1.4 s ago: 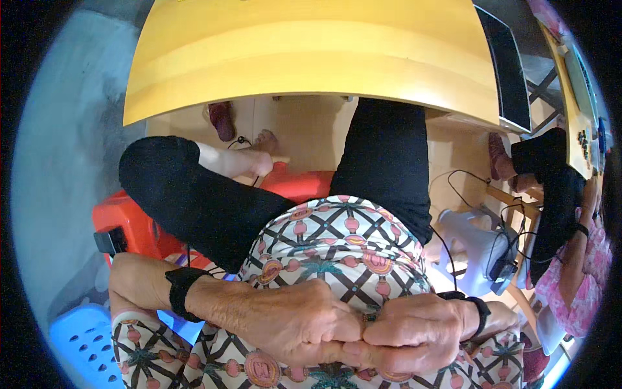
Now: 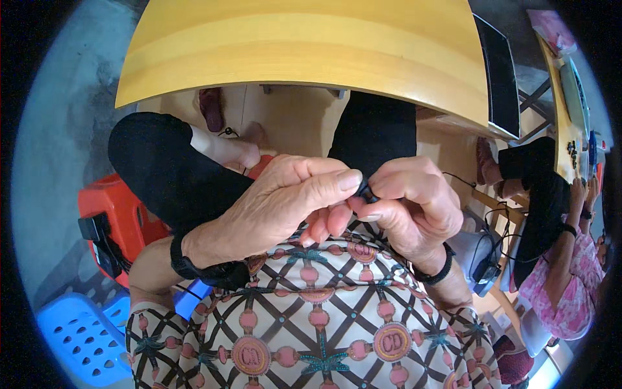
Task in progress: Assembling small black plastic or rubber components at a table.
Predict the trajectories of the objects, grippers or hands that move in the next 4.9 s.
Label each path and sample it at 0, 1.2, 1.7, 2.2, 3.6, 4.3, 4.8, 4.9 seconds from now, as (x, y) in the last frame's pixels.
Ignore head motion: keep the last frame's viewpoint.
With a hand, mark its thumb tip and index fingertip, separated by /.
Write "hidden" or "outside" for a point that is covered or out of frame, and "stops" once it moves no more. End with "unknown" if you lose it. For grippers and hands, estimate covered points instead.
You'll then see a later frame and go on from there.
black plastic ring assembly: (366, 191) (343, 171) (342, 181) (347, 182) (334, 217) (331, 223) (327, 237) (327, 238)
left hand: (353, 174)/(341, 214) (330, 156)/(335, 194) (330, 168)/(335, 197) (335, 169)/(337, 203) (331, 203)/(320, 237) (327, 211)/(310, 241) (323, 226)/(314, 252) (322, 227)/(314, 254)
right hand: (356, 211)/(380, 190) (350, 172)/(355, 180) (340, 175)/(351, 186) (351, 168)/(361, 195) (332, 230)/(340, 224) (330, 233)/(342, 228) (324, 251)/(336, 233) (324, 252)/(329, 223)

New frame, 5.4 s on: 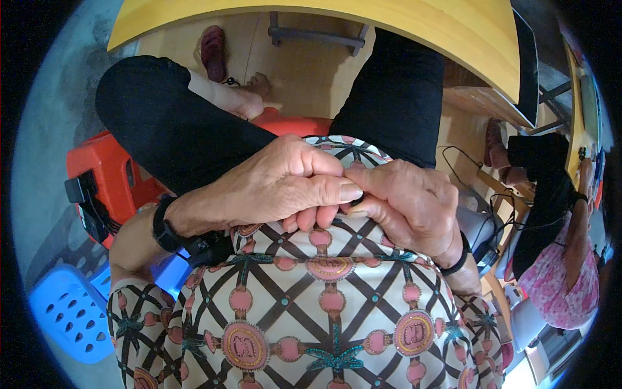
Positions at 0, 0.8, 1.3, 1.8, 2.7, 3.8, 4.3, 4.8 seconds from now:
black plastic ring assembly: (357, 199) (368, 192) (367, 204) (359, 229) (390, 131) outside outside outside
left hand: (358, 188)/(330, 219) (364, 182)/(347, 216) (367, 196)/(338, 228) (355, 221)/(343, 234) (388, 122)/(374, 143) outside outside outside
right hand: (353, 212)/(355, 176) (370, 211)/(358, 170) (365, 222)/(365, 182) (360, 241)/(360, 205) (384, 153)/(393, 112) outside outside outside

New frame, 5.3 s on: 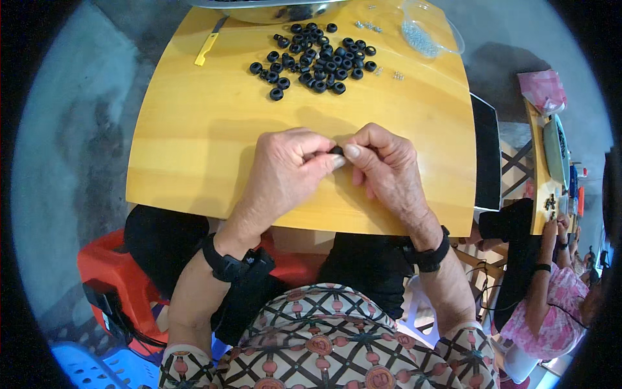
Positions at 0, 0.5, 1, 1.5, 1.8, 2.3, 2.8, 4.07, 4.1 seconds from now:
black plastic ring assembly: (336, 152) (336, 185) (339, 191) (336, 186) (337, 184) (335, 186) (334, 189) hidden hidden
left hand: (333, 158)/(330, 152) (328, 177)/(326, 187) (331, 184)/(328, 199) (327, 178)/(330, 193) (327, 173)/(330, 189) (331, 180)/(325, 198) (330, 181)/(326, 197) (283, 99)/(283, 84) (282, 101)/(282, 85)
right hand: (344, 156)/(346, 160) (332, 202)/(335, 174) (336, 206)/(337, 177) (333, 204)/(335, 173) (332, 202)/(335, 170) (332, 198)/(336, 177) (333, 201)/(335, 179) (487, 171)/(487, 163) (490, 168)/(490, 159)

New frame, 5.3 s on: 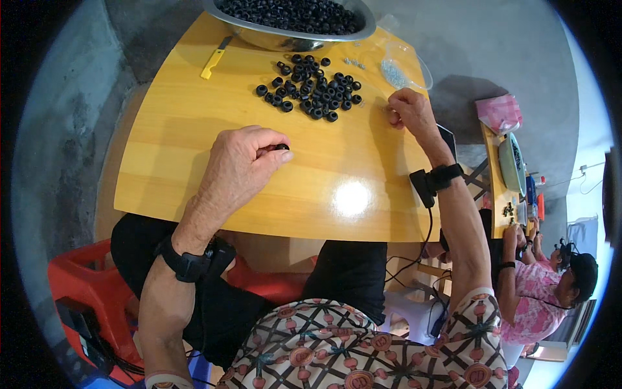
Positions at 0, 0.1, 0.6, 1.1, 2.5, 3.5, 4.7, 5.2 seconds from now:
black plastic ring: (281, 148) (282, 147) (297, 147) (313, 162) (327, 193) (327, 182) (311, 158) (307, 157)
black plastic ring: (331, 117) (331, 117) (331, 117) (331, 117) (331, 117) (331, 117) (353, 154) (349, 158)
tiny metal spring: hidden (391, 109) (385, 152) (347, 169) (330, 184) hidden hidden hidden
left hand: (285, 156)/(282, 146) (288, 155)/(285, 146) (290, 139)/(303, 138) (309, 158)/(315, 148) (326, 183)/(326, 180) (322, 180)/(330, 171) (303, 156)/(314, 148) (300, 156)/(309, 148)
right hand: (391, 101)/(390, 105) (397, 104)/(394, 110) (393, 144)/(389, 148) (358, 164)/(350, 165) (334, 181)/(333, 175) (361, 157)/(354, 152) (354, 154)/(356, 148) (362, 169)/(365, 145)

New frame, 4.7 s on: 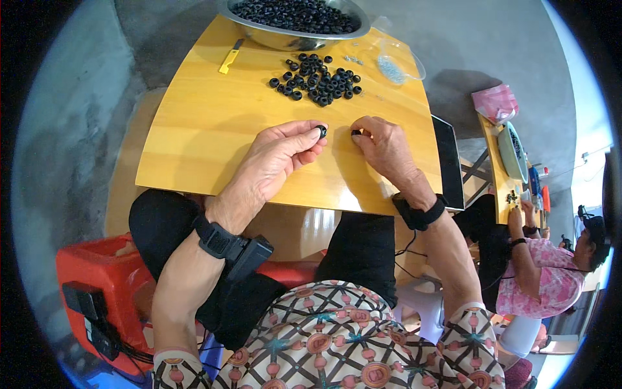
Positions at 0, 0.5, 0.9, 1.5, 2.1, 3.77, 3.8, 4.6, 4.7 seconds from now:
small black plastic insert: hidden hidden hidden (331, 101) (358, 152) hidden hidden (210, 214) (210, 214)
right hand: (358, 136)/(359, 131) (366, 148)/(367, 127) (350, 108)/(347, 98) (342, 105)/(340, 98) (367, 152)/(364, 148) (337, 143)/(335, 140) (338, 143)/(337, 140) (340, 107)/(347, 104) (337, 108)/(344, 106)

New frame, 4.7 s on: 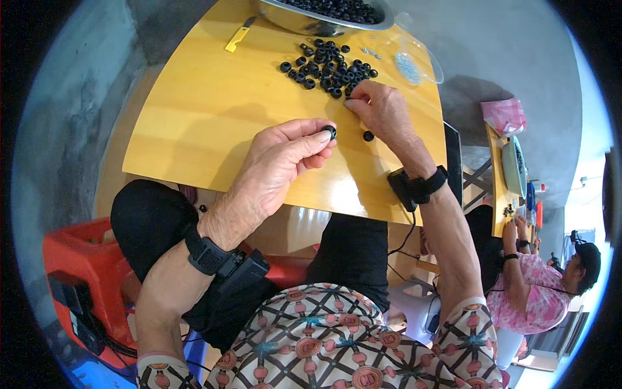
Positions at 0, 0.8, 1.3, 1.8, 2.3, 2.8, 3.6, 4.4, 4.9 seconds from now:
black plastic ring: (329, 132) (344, 154) (348, 167) (350, 177) (351, 179) (349, 180) (352, 186) (357, 189) hidden
small black plastic insert: (348, 98) (360, 169) (355, 175) (357, 185) (354, 188) hidden hidden hidden hidden
left hand: (324, 134)/(330, 128) (339, 154)/(347, 149) (341, 166)/(345, 159) (346, 172)/(350, 168) (348, 171)/(350, 172) (348, 168)/(352, 162) (352, 178)/(355, 173) (353, 183)/(342, 190) (360, 181)/(348, 194)
right hand: (350, 102)/(358, 101) (362, 172)/(373, 166) (358, 176)/(370, 171) (358, 185)/(364, 172) (352, 191)/(355, 167) (344, 194)/(353, 168) (343, 201)/(356, 171) (342, 198)/(357, 175) (344, 193)/(355, 177)

